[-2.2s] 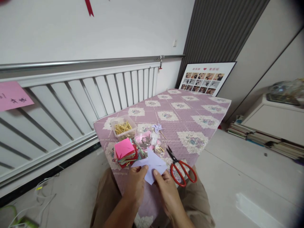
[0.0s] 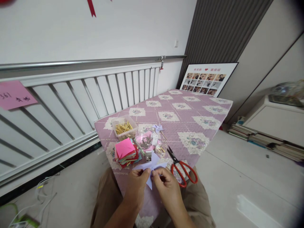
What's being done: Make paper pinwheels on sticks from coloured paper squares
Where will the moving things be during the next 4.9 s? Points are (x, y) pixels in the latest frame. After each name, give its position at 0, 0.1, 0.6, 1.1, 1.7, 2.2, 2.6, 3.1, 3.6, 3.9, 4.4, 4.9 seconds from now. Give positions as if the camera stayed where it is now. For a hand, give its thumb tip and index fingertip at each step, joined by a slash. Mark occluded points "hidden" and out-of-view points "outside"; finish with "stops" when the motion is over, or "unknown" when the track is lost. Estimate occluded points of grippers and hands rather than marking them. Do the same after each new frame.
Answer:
large lavender paper pinwheel: (152, 168) (152, 168) (149, 166) (147, 171) (151, 179) (151, 178) (152, 177) (153, 175) (153, 174) stops
left hand: (151, 168)/(152, 170) (151, 168)/(152, 171) (148, 166)/(149, 168) (144, 168)/(145, 172) (144, 176)/(144, 179) (145, 177)/(147, 180) (150, 176)/(147, 181) (150, 176)/(142, 180) (149, 175)/(143, 180) (149, 174)/(143, 180) (150, 173)/(145, 180) (152, 175)/(155, 177)
right hand: (153, 171)/(153, 180) (154, 171)/(154, 180) (158, 174)/(156, 174) (167, 174)/(164, 169) (163, 183)/(155, 181) (160, 183)/(158, 188) (157, 176)/(157, 184) (157, 174)/(158, 182) (157, 174)/(159, 181) (156, 174)/(158, 173) (157, 173)/(160, 149) (157, 174)/(159, 149)

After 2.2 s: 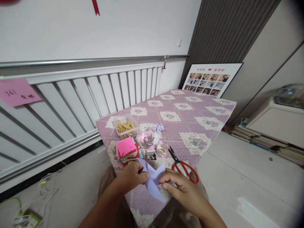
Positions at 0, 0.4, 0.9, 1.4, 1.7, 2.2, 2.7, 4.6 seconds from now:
large lavender paper pinwheel: (152, 177) (154, 176) (154, 174) (155, 173) (154, 172) (154, 170) (155, 171) (139, 169)
left hand: (146, 176)/(149, 179) (151, 175)/(149, 180) (151, 175)/(144, 179) (151, 174)/(145, 179) (151, 173)/(145, 179) (151, 172)/(146, 178) (154, 174)/(157, 176) (139, 168)/(139, 167)
right hand: (162, 183)/(160, 187) (158, 175)/(159, 183) (158, 174)/(160, 182) (159, 173)/(160, 180) (158, 173)/(160, 172) (159, 172)/(162, 148) (159, 173)/(161, 149) (147, 158)/(148, 155)

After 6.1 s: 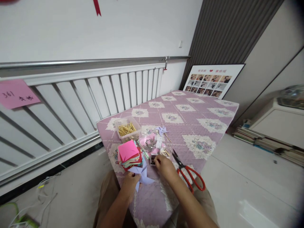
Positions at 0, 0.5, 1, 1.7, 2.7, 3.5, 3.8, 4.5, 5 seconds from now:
large lavender paper pinwheel: hidden (141, 176) hidden hidden (157, 171) (162, 173) stops
right hand: (156, 160)/(155, 164) (159, 172)/(157, 175) (159, 173)/(155, 174) (160, 173)/(162, 176) (168, 179)/(169, 182) (166, 178)/(167, 183) (166, 179)/(167, 184) (167, 179)/(166, 181) (168, 179)/(165, 184)

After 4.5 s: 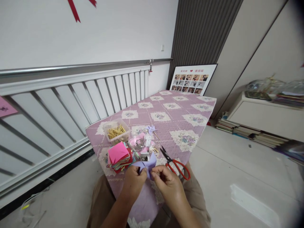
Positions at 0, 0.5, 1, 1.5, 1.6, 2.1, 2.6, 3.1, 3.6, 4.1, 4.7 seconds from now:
left hand: (144, 169)/(141, 177) (145, 170)/(142, 178) (145, 171)/(147, 177) (145, 171)/(149, 169) (145, 171)/(149, 171) (145, 171)/(150, 174) (145, 172)/(151, 172) (145, 173)/(150, 171) stops
right hand: (152, 173)/(151, 174) (153, 172)/(150, 177) (152, 172)/(151, 178) (152, 172)/(152, 178) (152, 172)/(152, 178) (152, 174)/(151, 180) (151, 174)/(152, 181) (151, 174)/(154, 181) (151, 174)/(153, 182) (151, 175)/(154, 183) (152, 173)/(156, 177)

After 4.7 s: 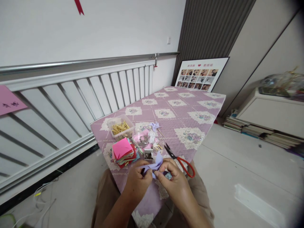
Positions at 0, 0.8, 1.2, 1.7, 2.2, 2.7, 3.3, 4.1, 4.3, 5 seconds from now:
large lavender paper pinwheel: (154, 167) (155, 171) (154, 172) (154, 175) stops
left hand: (149, 170)/(153, 169) (147, 172)/(151, 172) (146, 174)/(151, 173) (145, 175)/(150, 176) (145, 175)/(149, 176) (145, 177)/(149, 176) (144, 177)/(148, 176) (146, 178)/(150, 177) (145, 178)/(149, 177) (147, 179)/(150, 180)
right hand: (157, 170)/(162, 174) (154, 172)/(151, 166) (152, 173)/(151, 169) (151, 175)/(152, 175) (150, 175)/(150, 174) stops

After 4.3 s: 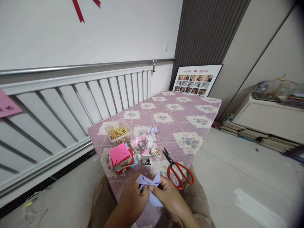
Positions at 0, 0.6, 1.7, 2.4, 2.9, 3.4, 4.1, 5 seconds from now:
large lavender paper pinwheel: (149, 184) (149, 184) (141, 179) (135, 173) (137, 175) (137, 173) (137, 171) (137, 166)
left hand: (142, 187)/(146, 185) (145, 187)/(148, 188) (140, 178)/(138, 176) (134, 173)/(133, 172) (137, 173)/(134, 171) unknown
right hand: (147, 186)/(144, 183) (147, 185)/(145, 181) (154, 173)/(153, 178) (153, 175)/(154, 180) (156, 160)/(157, 165) (127, 132)/(126, 135) (113, 137)/(115, 134) (158, 177)/(155, 176)

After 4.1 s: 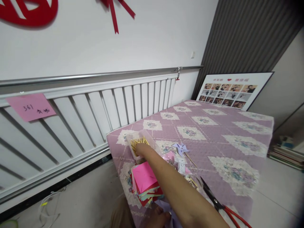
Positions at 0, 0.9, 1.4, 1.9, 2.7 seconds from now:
large lavender paper pinwheel: (170, 212) (176, 211) (180, 210) (171, 210) (174, 218)
wooden stick: hidden (201, 222) outside outside outside
right hand: (135, 152)/(136, 149) outside outside outside outside

